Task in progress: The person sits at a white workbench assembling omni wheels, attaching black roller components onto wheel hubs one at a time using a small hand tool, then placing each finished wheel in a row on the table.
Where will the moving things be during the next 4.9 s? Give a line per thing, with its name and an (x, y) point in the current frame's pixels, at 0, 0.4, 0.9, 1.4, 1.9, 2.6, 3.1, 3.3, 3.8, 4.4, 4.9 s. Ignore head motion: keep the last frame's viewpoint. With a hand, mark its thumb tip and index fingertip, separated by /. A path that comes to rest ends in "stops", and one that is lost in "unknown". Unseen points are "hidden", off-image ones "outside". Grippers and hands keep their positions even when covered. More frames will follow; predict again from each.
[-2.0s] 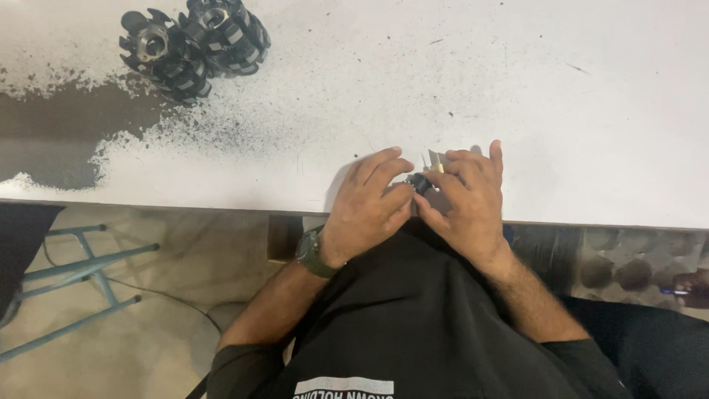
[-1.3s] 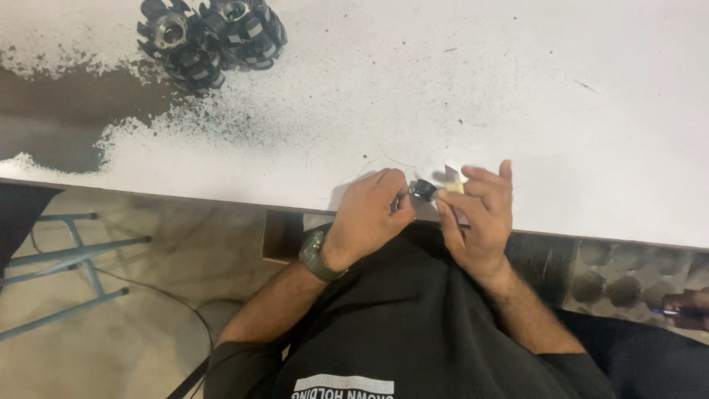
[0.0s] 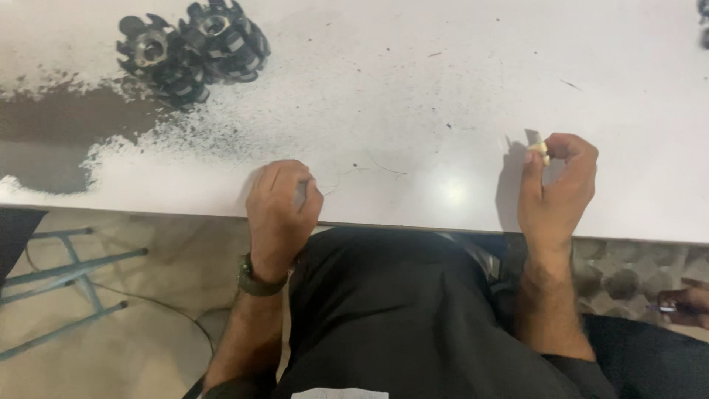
small blade with yellow taped handle: (537, 145) (345, 226) (418, 174) (431, 173) (468, 161) (436, 185) (433, 190) (432, 187) (433, 193) (431, 193) (440, 184)
black wheel hub with metal centre: (217, 28) (217, 28) (296, 86) (301, 129) (359, 155) (404, 175) (405, 177) (406, 174) (406, 178) stops
black wheel hub with metal centre: (229, 45) (229, 45) (304, 98) (304, 135) (282, 118) stops
black wheel hub with metal centre: (239, 60) (239, 60) (309, 110) (308, 140) (286, 131) stops
left hand: (310, 181)/(308, 177) (265, 60)/(204, 6) (308, 118)/(313, 42) (335, 155)/(319, 69) (387, 194)/(359, 104) (416, 184)/(411, 169) (406, 179)/(406, 169) (409, 181)/(408, 171) (406, 178)/(404, 171) (406, 179)/(404, 169) (405, 175)/(399, 162)
right hand: (538, 159)/(556, 148) (348, 232)/(331, 216) (419, 188)/(424, 169) (430, 184)/(437, 166) (467, 171)/(480, 155) (434, 191)/(446, 179) (428, 190)/(434, 181) (427, 185)/(433, 176) (426, 191)/(432, 183) (427, 191)/(429, 185) (434, 182)/(443, 176)

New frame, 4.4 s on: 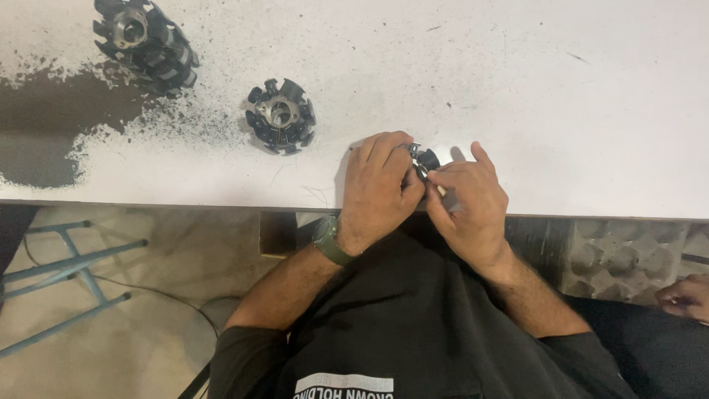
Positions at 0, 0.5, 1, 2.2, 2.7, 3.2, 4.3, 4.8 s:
small blade with yellow taped handle: (436, 185) (446, 175) (445, 176) (437, 183) (427, 177) (499, 148) (458, 151) (438, 164)
black wheel hub with metal centre: (411, 172) (412, 173) (409, 175) (417, 177) (417, 179) (472, 140) (594, 93) (594, 93)
black wheel hub with metal centre: (279, 113) (279, 113) (279, 113) (279, 113) (279, 113) (279, 113) (400, 161) (398, 163)
left hand: (410, 171)/(408, 161) (409, 167)/(403, 155) (408, 172)/(408, 143) (398, 172)/(401, 161) (401, 179)/(403, 168) (329, 134)/(293, 92) (420, 178)/(404, 158) (377, 174)/(373, 157)
right hand: (432, 183)/(435, 177) (439, 173)/(448, 167) (436, 174)/(445, 166) (429, 182)/(434, 173) (429, 182)/(431, 175) (484, 141)/(494, 134) (459, 160)/(473, 148) (428, 163)/(434, 152)

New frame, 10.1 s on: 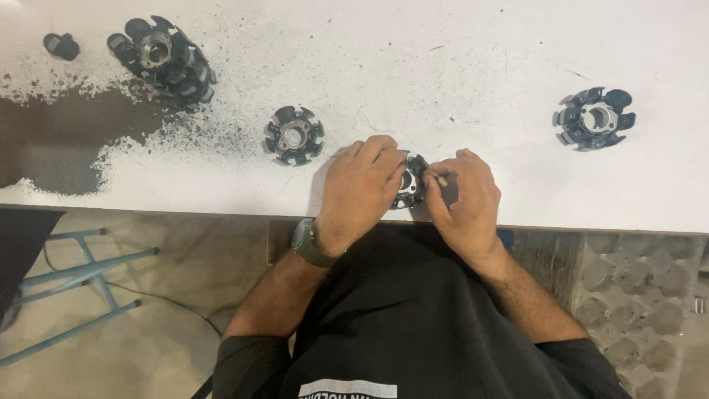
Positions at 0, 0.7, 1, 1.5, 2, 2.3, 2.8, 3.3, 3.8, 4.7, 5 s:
small blade with yellow taped handle: (439, 180) (439, 190) (428, 192) (426, 196) (430, 192) (522, 152) (574, 137) (437, 189) (431, 189) stops
black wheel hub with metal centre: (402, 182) (406, 186) (406, 187) (407, 187) (410, 188) (500, 151) (549, 137) stops
black wheel hub with metal centre: (292, 135) (292, 135) (292, 135) (292, 135) (292, 135) (292, 135) (403, 181) stops
left hand: (401, 171)/(398, 158) (399, 172)/(400, 163) (393, 176)/(393, 165) (393, 190)/(393, 179) (393, 181)/(389, 175) (327, 140)/(253, 97) (417, 213)/(416, 145) (409, 185)/(401, 173) (405, 181)/(400, 171) (408, 184)/(405, 176) (408, 176)/(401, 169)
right hand: (429, 176)/(436, 169) (430, 186)/(436, 179) (422, 190)/(424, 181) (418, 193)/(421, 186) (422, 191)/(425, 181) (514, 152)/(523, 152) (567, 152)/(583, 146) (431, 192)/(438, 180) (424, 191)/(432, 177) (425, 185)/(426, 176) (425, 185)/(427, 175)

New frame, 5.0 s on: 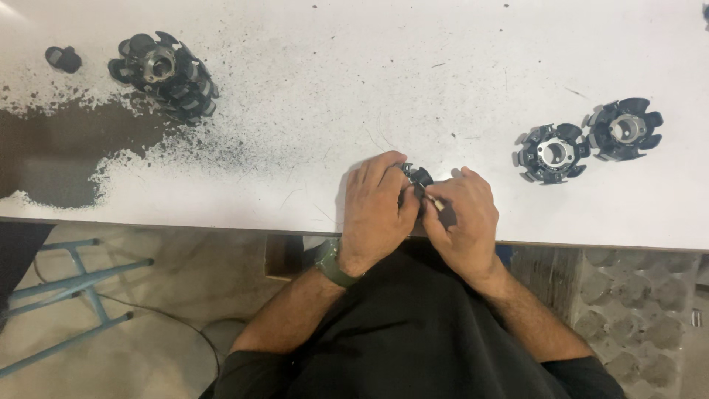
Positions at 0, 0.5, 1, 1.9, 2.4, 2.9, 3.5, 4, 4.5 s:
left hand: (411, 191)/(404, 184) (406, 192)/(402, 184) (402, 193)/(395, 189) (400, 182)/(394, 174) (390, 182)/(391, 170) (396, 181)/(395, 171) (403, 184)/(401, 176) (396, 196)/(398, 180) (397, 197)/(398, 182)

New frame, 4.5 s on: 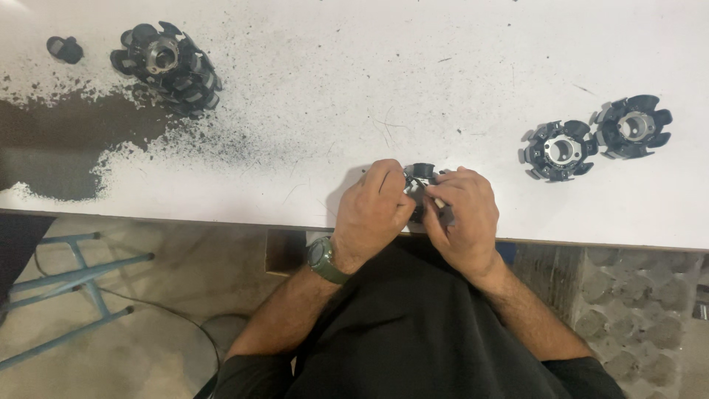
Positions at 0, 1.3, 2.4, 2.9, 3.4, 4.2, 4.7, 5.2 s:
small blade with yellow taped handle: (432, 197) hidden (459, 163) (459, 163) (468, 164) (562, 145) (556, 145) (549, 152)
black wheel hub with metal centre: (631, 126) (631, 126) (630, 112) hidden hidden hidden hidden hidden
black wheel hub with metal centre: (558, 151) (558, 151) (653, 113) hidden hidden hidden hidden hidden
black wheel hub with metal centre: (417, 193) (478, 172) (679, 115) hidden hidden hidden hidden hidden
stack of black wheel hubs: (172, 68) (172, 68) (172, 68) (172, 68) (172, 68) (172, 68) (170, 44) (284, 128)
left hand: (400, 192)/(401, 177) (377, 192)/(354, 152) (379, 192)/(372, 170) (385, 177)/(381, 162) (394, 115)/(366, 79) (265, 213)/(259, 187) (216, 25)/outside (315, 148)/(282, 83)
right hand: (427, 197)/(432, 187) (441, 204)/(465, 179) (608, 132)/(659, 124) (696, 100)/outside (471, 177)/(479, 163) (552, 152)/(568, 152) (546, 155)/(561, 148) (533, 164)/(542, 159)

